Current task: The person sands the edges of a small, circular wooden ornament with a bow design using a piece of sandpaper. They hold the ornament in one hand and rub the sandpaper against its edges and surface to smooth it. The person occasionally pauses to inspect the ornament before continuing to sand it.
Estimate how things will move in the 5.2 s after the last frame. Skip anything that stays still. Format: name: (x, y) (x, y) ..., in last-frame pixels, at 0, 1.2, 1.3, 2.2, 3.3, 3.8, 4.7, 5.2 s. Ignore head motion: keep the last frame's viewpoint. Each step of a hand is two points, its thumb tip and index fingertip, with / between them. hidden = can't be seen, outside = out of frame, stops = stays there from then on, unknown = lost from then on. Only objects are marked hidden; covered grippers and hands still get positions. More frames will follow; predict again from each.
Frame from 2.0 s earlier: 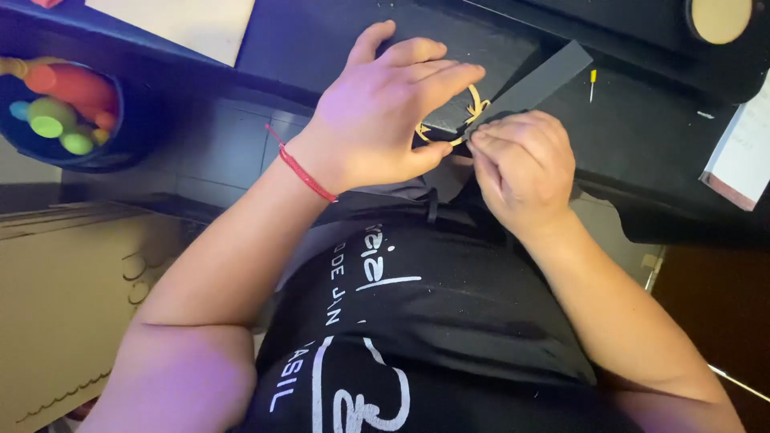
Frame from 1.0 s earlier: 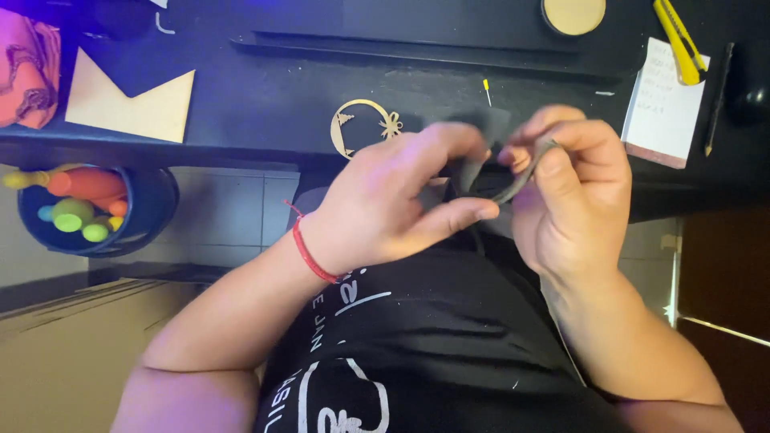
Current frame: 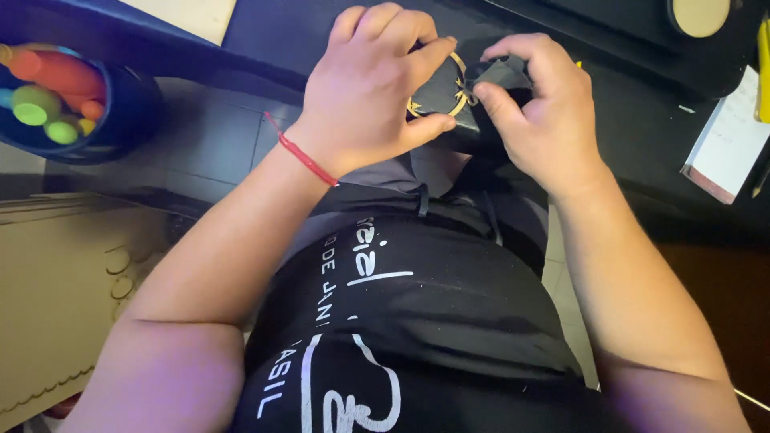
dark gray folded sandpaper: (503, 77) (498, 69) (498, 72) (493, 74) (498, 65) (511, 70) (501, 41) (482, 40)
left hand: (452, 127)/(447, 48) (449, 129)/(444, 44) (448, 128)/(444, 45) (446, 129)/(443, 43) (451, 126)/(445, 42) (447, 131)/(447, 42) (451, 133)/outside (448, 132)/outside
right hand: (484, 88)/(490, 55) (472, 96)/(487, 50) (473, 95)/(490, 58) (471, 95)/(482, 65) (475, 89)/(483, 54) (480, 89)/(501, 59) (481, 54)/(495, 24) (464, 55)/(472, 32)

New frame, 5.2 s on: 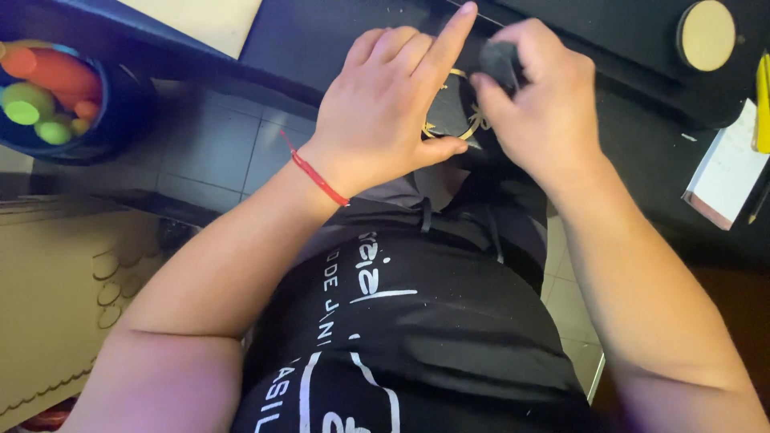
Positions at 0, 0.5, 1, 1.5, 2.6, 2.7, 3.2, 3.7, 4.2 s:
wooden ring ornament with bow: (450, 105) (449, 104) (448, 107) (450, 110) (447, 109) (448, 107) (452, 106) (459, 84) (467, 82)
dark gray folded sandpaper: (502, 65) (499, 49) (523, 92) (489, 120) (476, 119) (469, 121) (515, 76) (500, 65) (513, 66)
left hand: (462, 152)/(465, 13) (461, 152)/(464, 17) (457, 154)/(462, 68) (458, 158)/(461, 71) (453, 170)/(459, 72) (454, 167)/(460, 72) (460, 155)/(472, 21) (460, 131)/(455, 39) (461, 132)/(465, 35)
right hand: (482, 78)/(492, 57) (483, 59)/(489, 38) (499, 103)/(516, 74) (475, 131)/(477, 104) (462, 134)/(466, 108) (457, 133)/(457, 110) (497, 96)/(508, 54) (470, 71)/(502, 44) (487, 80)/(515, 53)

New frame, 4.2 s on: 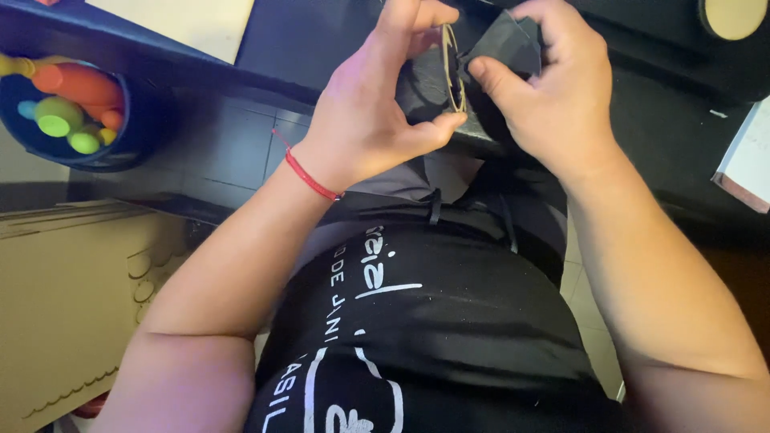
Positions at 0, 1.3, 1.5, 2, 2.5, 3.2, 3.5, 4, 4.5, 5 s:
wooden ring ornament with bow: (452, 70) (455, 78) (471, 86) (501, 105) (513, 107) (507, 109) (504, 109) (511, 99) (608, 112) hidden
dark gray folded sandpaper: (508, 48) (589, 5) (584, 55) (674, 90) (593, 128) (598, 62) (561, 66) (680, 108) (678, 263) (765, 395)
left hand: (451, 123)/(445, 20) (452, 125)/outside (451, 113)/(469, 12) (483, 142)/(573, 29) (492, 148)/(531, 45) (495, 152)/(524, 31) (492, 156)/(525, 27) (483, 143)/(540, 10) unknown
right hand: (482, 65)/(509, 34) outside (537, 38)/(578, 31) (635, 66)/(680, 68) (565, 125)/(591, 106) (570, 73)/(599, 42) (538, 78)/(566, 47) (646, 110)/(690, 78) (623, 283)/(571, 195) (710, 398)/(697, 284)

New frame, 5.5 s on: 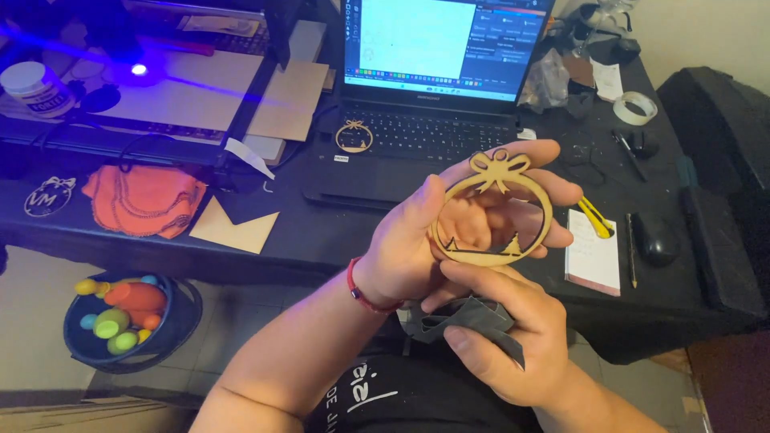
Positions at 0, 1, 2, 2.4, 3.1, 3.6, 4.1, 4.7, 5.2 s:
wooden ring ornament with bow: (492, 215) (487, 228) (476, 232) (487, 244) (466, 247) (450, 284) (424, 291) (344, 206) (341, 189)
dark gray folded sandpaper: (472, 322) (508, 325) (607, 293) (584, 287) (572, 288) (482, 303) (463, 297) (461, 285) (469, 294)
left hand: (435, 176)/(547, 154) (458, 185)/(544, 180) (516, 299)/(502, 185) (530, 293)/(510, 197) (487, 283)/(490, 216) (434, 253)/(446, 271) (408, 297)/(444, 254) (354, 236)/(362, 163) (348, 214)/(363, 149)
right hand: (451, 327)/(446, 270) (488, 324)/(483, 274) (588, 296)/(626, 268) (549, 255)/(565, 257) (546, 287)/(555, 252) (468, 283)/(468, 275) (437, 276)/(444, 284) (447, 284)/(441, 270) (459, 289)/(454, 277)

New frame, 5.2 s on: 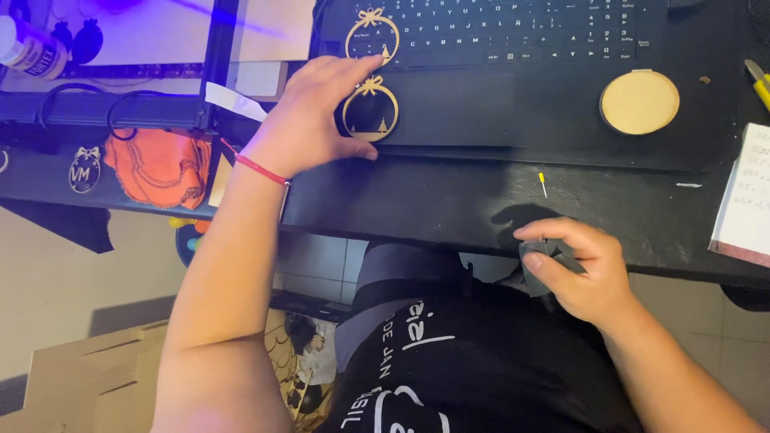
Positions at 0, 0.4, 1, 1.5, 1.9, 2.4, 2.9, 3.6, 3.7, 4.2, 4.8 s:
wooden ring ornament with bow: (373, 41) (373, 41) (363, 25) (461, 227) (461, 222) (457, 225) (453, 231) (499, 338) (504, 331) (531, 323) (532, 315)
dark gray folded sandpaper: (544, 262) (545, 261) (547, 257) (563, 255) (588, 239) (493, 242) (545, 227) (549, 285) (551, 280) (661, 314) (643, 359)
left hand: (373, 160)/(381, 62) (383, 67)/(369, 7) (338, 27)/outside (451, 239)/(461, 179) (467, 257)/(462, 202) (470, 255)/(456, 199) (460, 260)/(468, 194) (479, 385)/(544, 292) (486, 380)/(548, 283) (549, 379)/(550, 259) (551, 340)/(557, 262)
right hand: (529, 254)/(523, 237) (528, 253)/(523, 237) (527, 254)/(519, 235) (546, 235)/(542, 222) (601, 233)/(621, 203) (476, 260)/(493, 204) (531, 239)/(580, 192) (600, 315)/(524, 245) (521, 283)/(524, 236) (624, 341)/(732, 243) (591, 341)/(689, 337)

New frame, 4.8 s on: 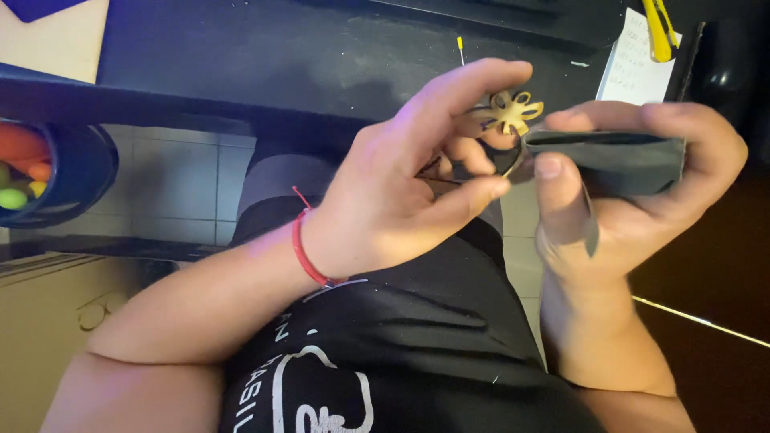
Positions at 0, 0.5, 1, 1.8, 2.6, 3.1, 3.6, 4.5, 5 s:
wooden ring ornament with bow: (484, 144) (469, 136) (476, 139) (478, 141) (419, 119) (375, 87) stops
dark gray folded sandpaper: (605, 161) (587, 150) (602, 147) (613, 138) (604, 89) (479, 80) (488, 105) (560, 176) (537, 171)
left hand: (494, 182)/(514, 74) (462, 117)/(479, 94) (467, 118)/(486, 109) (479, 130)/(488, 124) (426, 95)/(412, 127) (432, 121)/(418, 70) (421, 122)/(433, 80) (525, 181)/(527, 137) (485, 186)/(530, 158)
right hand: (548, 159)/(659, 120) (534, 132)/(633, 99) (551, 138)/(646, 96) (567, 143)/(653, 118) (563, 95)/(628, 61) (457, 95)/(496, 32) (540, 91)/(476, 49) (692, 194)/(458, 155) (617, 138)/(548, 149)

